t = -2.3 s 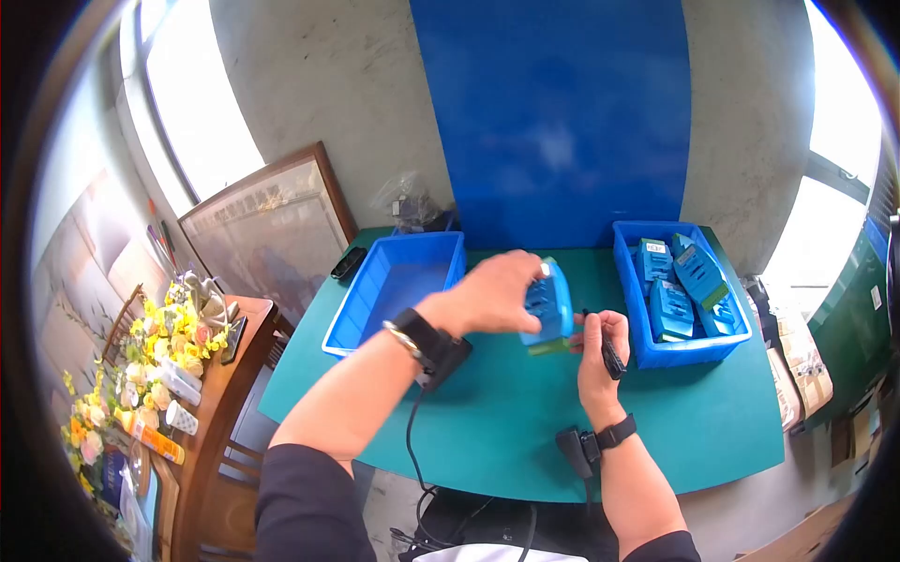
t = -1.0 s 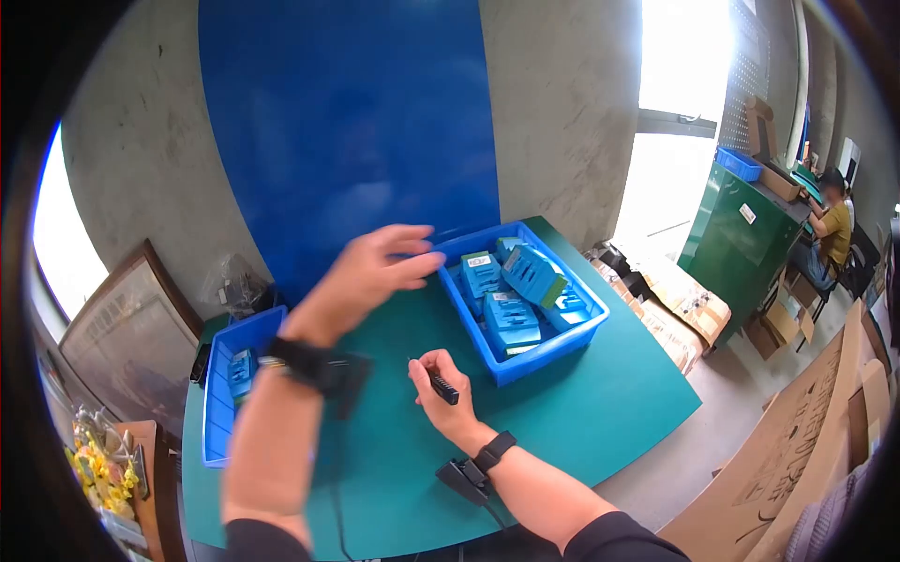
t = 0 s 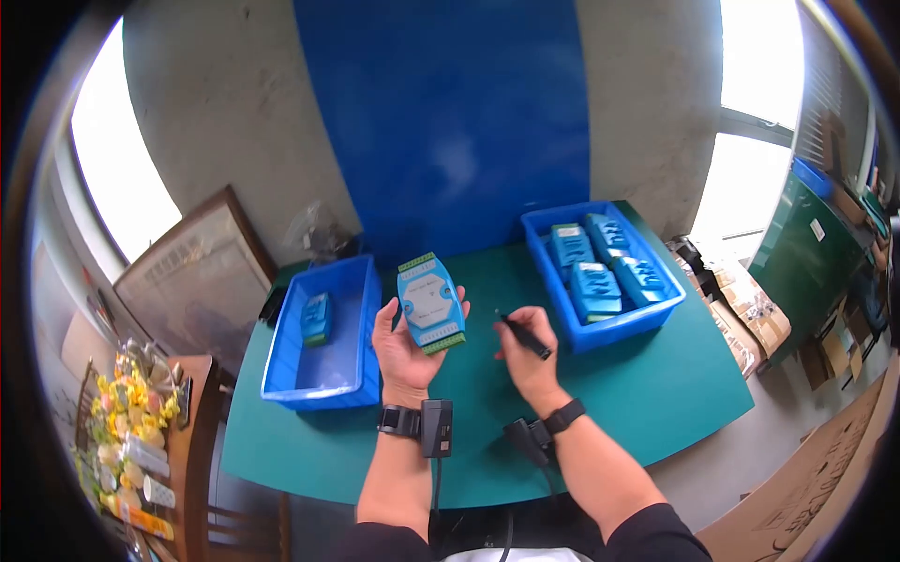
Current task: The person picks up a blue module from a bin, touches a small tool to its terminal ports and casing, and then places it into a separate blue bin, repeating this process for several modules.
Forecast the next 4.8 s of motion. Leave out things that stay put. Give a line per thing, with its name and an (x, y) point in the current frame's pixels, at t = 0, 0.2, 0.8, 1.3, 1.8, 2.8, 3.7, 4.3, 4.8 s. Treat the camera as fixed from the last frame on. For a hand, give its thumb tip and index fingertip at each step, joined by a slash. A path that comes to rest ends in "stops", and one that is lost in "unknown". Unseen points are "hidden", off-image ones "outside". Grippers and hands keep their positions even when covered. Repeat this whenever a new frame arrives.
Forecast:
blue module with green terminals: (430, 303) (431, 323) (429, 326) (427, 321) (434, 324) (430, 326) (445, 331) (446, 334) (453, 337)
small black-handled tool: (526, 336) (521, 329) (506, 353) (512, 349) (486, 371) (506, 350) (525, 346) (509, 356) (512, 347)
left hand: (393, 301)/(432, 278) (395, 311)/(432, 298) (395, 312)/(429, 299) (396, 313)/(435, 301) (405, 314)/(440, 305) (412, 318)/(443, 306) (444, 342)/(442, 308) (448, 338)/(453, 308) (455, 343)/(460, 313)
right hand: (503, 324)/(512, 318) (487, 324)/(493, 327) (470, 354)/(478, 354) (475, 342)/(484, 341) (459, 362)/(458, 357) (479, 343)/(482, 342) (494, 337)/(502, 333) (476, 346)/(487, 333) (483, 338)/(491, 327)

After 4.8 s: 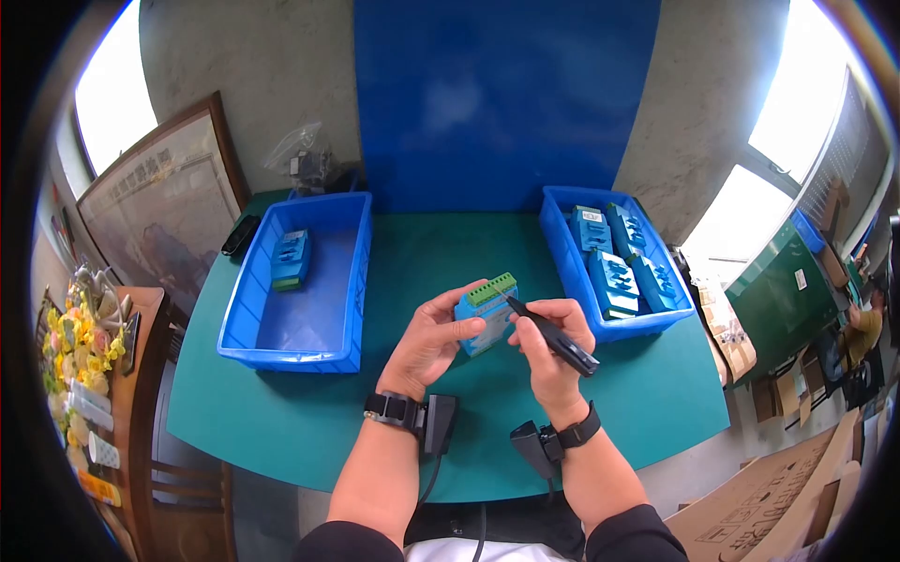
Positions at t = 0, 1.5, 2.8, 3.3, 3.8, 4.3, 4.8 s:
blue module with green terminals: (487, 313) (492, 279) (324, 255) stops
blue module with green terminals: (613, 284) (613, 284) (613, 284) (619, 289) (565, 230) (478, 306) (450, 302)
small black-handled tool: (553, 336) (560, 327) (530, 329) (532, 328) (535, 327) (539, 325) (539, 353)
left hand: (481, 320)/(483, 283) (510, 301)/(461, 249) (347, 229)/(345, 196) (629, 301)/(616, 260) (566, 223)/(547, 206) (472, 309)/(430, 281) (421, 289)/(445, 293)
right hand: (520, 320)/(531, 309) (522, 309)/(553, 296) (511, 320)/(524, 304) (492, 340)/(508, 311) (515, 312)/(526, 303) (508, 307)/(518, 301) (532, 331)/(514, 319)

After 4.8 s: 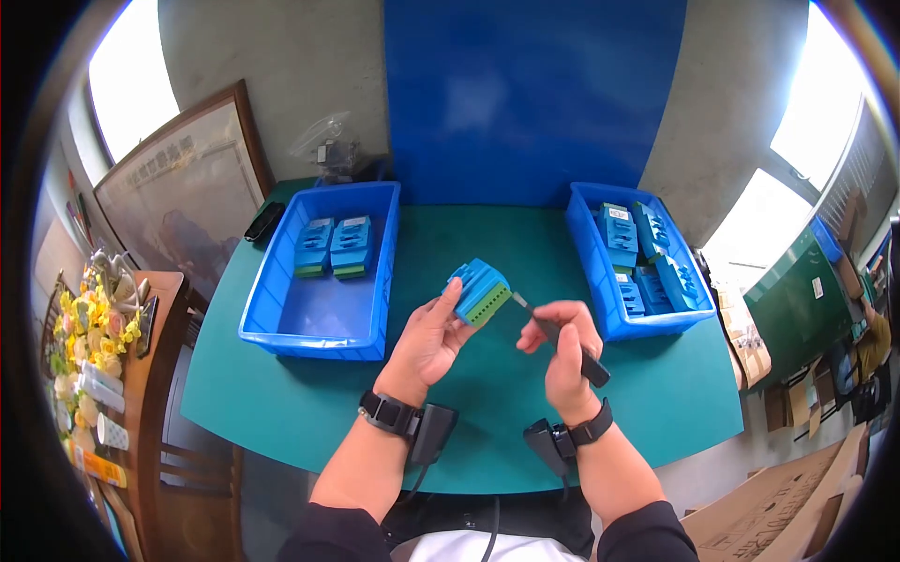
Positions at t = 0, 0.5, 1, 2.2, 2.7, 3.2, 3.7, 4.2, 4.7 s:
blue module with green terminals: (478, 292) (478, 293) (482, 289) (461, 290) (463, 293) (488, 311) (495, 320) (503, 331) (502, 330)
small black-handled tool: (567, 346) (541, 361) (569, 323) (566, 347) (573, 339) (573, 347) (553, 354) (549, 339) (554, 328)
left hand: (451, 279)/(473, 284) (452, 279)/(471, 285) (465, 288)/(466, 270) (456, 289)/(451, 268) (460, 296)/(457, 270) (492, 322)/(485, 284) (509, 356)/(498, 292) (515, 365)/(511, 300) (509, 366)/(508, 294)
right hand: (562, 323)/(543, 311) (513, 343)/(506, 331) (545, 301)/(549, 290) (542, 320)/(522, 337) (555, 309)/(533, 326) (553, 316)/(557, 324) (525, 328)/(528, 340) (524, 325)/(527, 315) (516, 315)/(527, 290)

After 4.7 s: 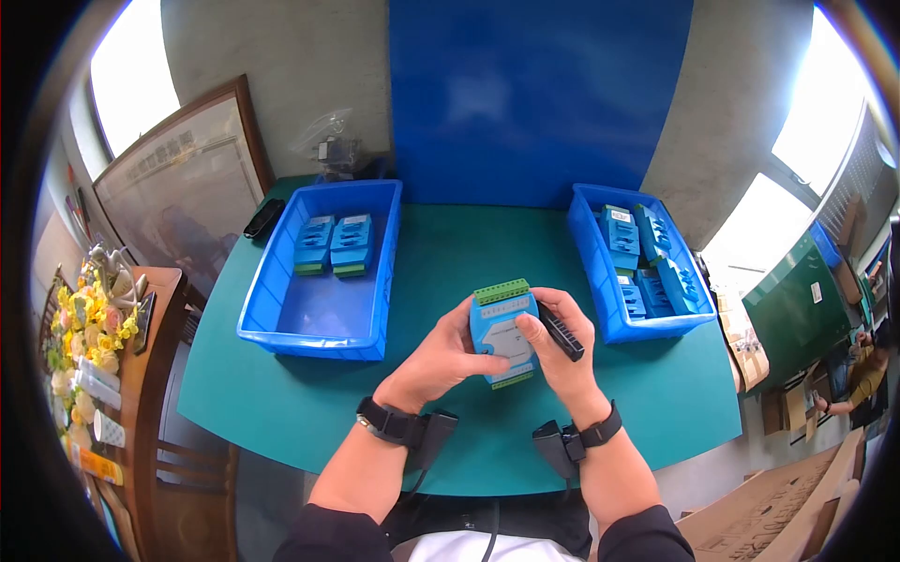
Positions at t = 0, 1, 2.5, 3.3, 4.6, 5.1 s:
blue module with green terminals: (505, 332) (480, 296) (302, 289) (320, 301) (297, 304) (297, 304)
blue module with green terminals: (679, 285) (679, 285) (679, 285) (679, 285) (689, 279) (508, 290)
small black-handled tool: (557, 330) (567, 369) (566, 330) (560, 328) hidden (577, 329)
left hand: (512, 368)/(512, 295) (495, 319)/(472, 274) (303, 291)/(287, 306) (322, 310)/(320, 277) (697, 271)/(683, 264) (484, 280)/(493, 274)
right hand: (520, 317)/(530, 292) (542, 355)/(534, 341) (545, 302)/(545, 297) (542, 304)/(542, 297) (514, 327)/(525, 311) (558, 302)/(560, 298)

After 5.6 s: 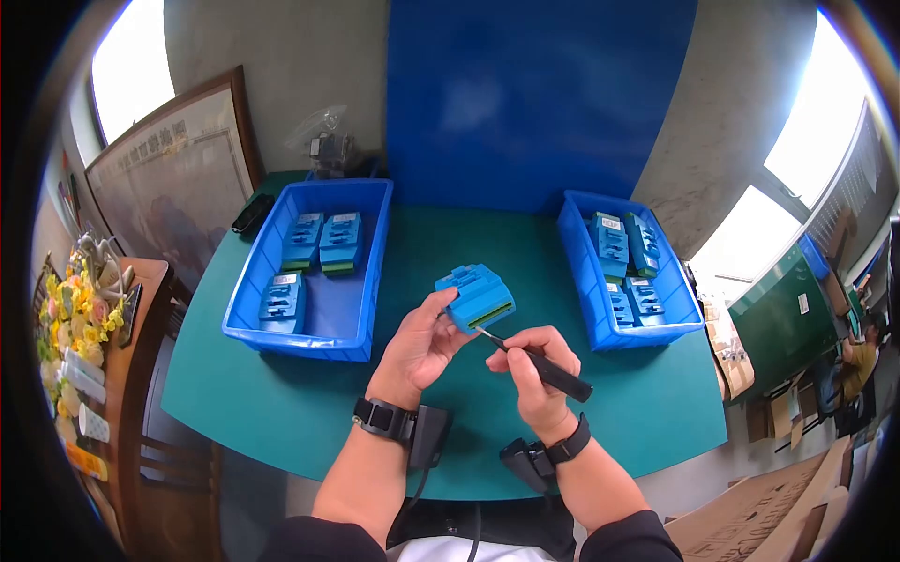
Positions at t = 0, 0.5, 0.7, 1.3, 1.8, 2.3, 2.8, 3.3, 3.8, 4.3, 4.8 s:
blue module with green terminals: (475, 298) (476, 298) (478, 288) (503, 292) (493, 287) (500, 291) (515, 294) (481, 295) (479, 292) (476, 289) (484, 302)
small black-handled tool: (541, 367) (577, 343) (586, 329) (567, 331) (561, 349) (570, 346) (568, 327) (577, 354) (550, 376) (584, 347) (538, 341)
left hand: (448, 287)/(462, 287) (452, 291)/(463, 289) (461, 297)/(466, 283) (497, 324)/(480, 273) (491, 323)/(469, 270) (488, 332)/(477, 274) (474, 300)/(499, 286) (479, 308)/(452, 266) (493, 318)/(451, 265) (494, 323)/(449, 265) (440, 273)/(499, 290)
right hand: (514, 348)/(511, 343) (557, 320)/(549, 320) (567, 309)/(564, 303) (544, 303)/(549, 298) (541, 318)/(535, 316) (548, 319)/(556, 306) (522, 318)/(549, 291) (560, 329)/(548, 315) (524, 346)/(516, 340) (568, 320)/(553, 319) (513, 320)/(526, 306)

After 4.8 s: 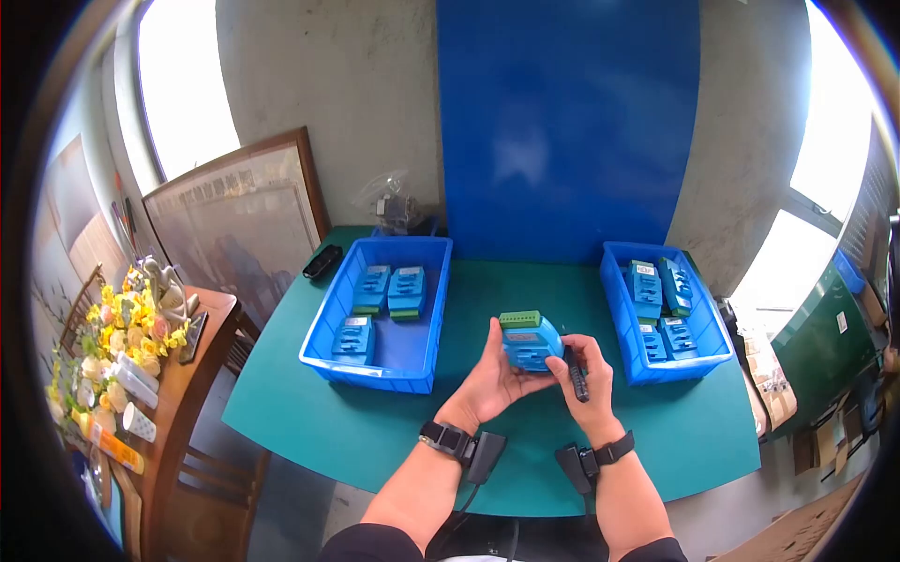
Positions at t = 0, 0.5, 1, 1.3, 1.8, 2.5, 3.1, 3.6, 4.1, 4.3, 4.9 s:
blue module with green terminals: (530, 341) (574, 331) (481, 294) (397, 333) (399, 339) (401, 346) stops
blue module with green terminals: (644, 288) (644, 288) (644, 288) (644, 288) (644, 288) (644, 296) (569, 331) (536, 331) (528, 335) (526, 336) (546, 331)
small black-handled tool: (575, 374) (612, 367) (619, 366) (615, 370) (600, 361) (588, 362) (608, 357) (621, 362) (574, 395) (602, 377) (597, 360)
left hand: (493, 317)/(543, 332) (574, 370)/(575, 320) (473, 312)/(464, 268) (389, 350)/(387, 315) (535, 303)/(532, 273) (651, 300)/(649, 278) (570, 340)/(574, 297) (520, 324)/(531, 330) (512, 325)/(521, 329) (513, 325)/(520, 328) (539, 345)/(534, 317)
right hand: (554, 356)/(565, 345) (602, 339)/(603, 341) (615, 333)/(604, 341) (608, 338)/(598, 343) (593, 335)/(588, 343) (581, 343)/(582, 344) (590, 335)/(584, 337) (613, 334)/(602, 327) (553, 376)/(550, 371) (591, 356)/(583, 354) (573, 340)/(576, 337)

